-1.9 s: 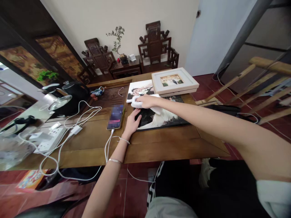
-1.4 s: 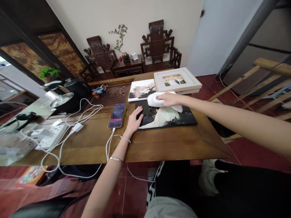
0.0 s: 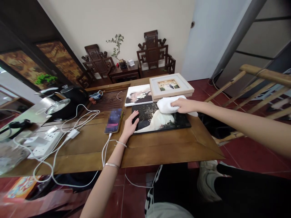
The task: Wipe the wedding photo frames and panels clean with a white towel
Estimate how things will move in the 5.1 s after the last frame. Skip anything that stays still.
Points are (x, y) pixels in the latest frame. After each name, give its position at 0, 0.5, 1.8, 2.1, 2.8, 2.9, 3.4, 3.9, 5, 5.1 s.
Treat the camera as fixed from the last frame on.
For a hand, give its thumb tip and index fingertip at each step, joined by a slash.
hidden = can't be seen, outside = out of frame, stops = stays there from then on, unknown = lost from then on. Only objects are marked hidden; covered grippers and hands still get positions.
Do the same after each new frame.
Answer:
white towel: (174, 105) (183, 120) (170, 123) (166, 117) (160, 106) (160, 110) (161, 126) (153, 106) (158, 119) (155, 115)
right hand: (181, 108)/(177, 111) (192, 133)/(181, 135) (177, 136)/(165, 138) unknown

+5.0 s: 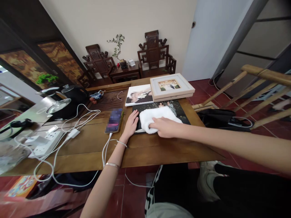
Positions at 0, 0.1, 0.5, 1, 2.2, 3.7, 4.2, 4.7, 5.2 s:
white towel: (158, 119) (156, 116) (150, 117) (161, 123) hidden (173, 108) (183, 123) (170, 107) (168, 111)
left hand: (138, 117)/(140, 112) (137, 116)/(139, 111) (130, 114)/(134, 107) (138, 116)/(139, 111) (140, 119)/(141, 113) stops
right hand: (160, 129)/(150, 130) (156, 124)/(147, 125) (149, 127)/(141, 129) (167, 133)/(158, 137) unknown

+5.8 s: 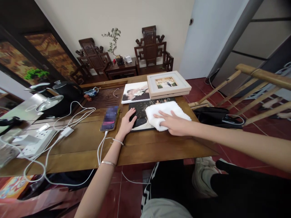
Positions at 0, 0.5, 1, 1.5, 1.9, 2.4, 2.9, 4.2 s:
white towel: (166, 116) (158, 102) (167, 123) (157, 110) (153, 103) (162, 125) (152, 111) (156, 121)
right hand: (173, 126)/(157, 127) (159, 108)/(153, 109) (173, 134)/(157, 135) (160, 119)/(150, 119) (153, 111)/(146, 111) (166, 137)/(152, 138) (154, 119)/(145, 120) (160, 131)/(147, 133)

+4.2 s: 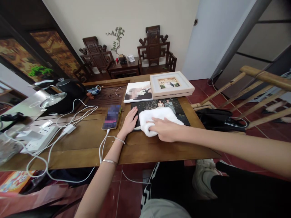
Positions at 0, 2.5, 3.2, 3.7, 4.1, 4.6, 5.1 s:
white towel: (158, 121) hidden (182, 119) (179, 113) (173, 100) (178, 120) (169, 111)

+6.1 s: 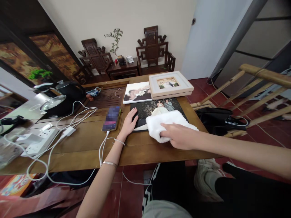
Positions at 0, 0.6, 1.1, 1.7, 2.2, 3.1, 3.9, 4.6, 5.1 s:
white towel: (168, 125) (154, 104) (156, 116) (154, 113) (147, 111) (169, 108) (174, 110) (179, 112) (179, 117)
left hand: (138, 116)/(139, 110) (136, 116)/(139, 110) (136, 116)/(139, 110) (136, 116)/(139, 110) (128, 111)/(132, 104) (138, 116)/(139, 110) stops
right hand: (172, 137)/(162, 138) (154, 110)/(147, 110) (157, 125)/(148, 126) (156, 121)/(147, 122) (145, 120)/(138, 121) (170, 113)/(162, 114) unknown

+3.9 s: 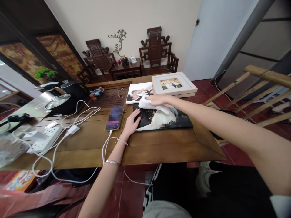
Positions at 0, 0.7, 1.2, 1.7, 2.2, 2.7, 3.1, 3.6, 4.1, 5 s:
white towel: (177, 111) (182, 114) (182, 118) (175, 102) (181, 113) (182, 121) (168, 106) (167, 109) (170, 122) (163, 115)

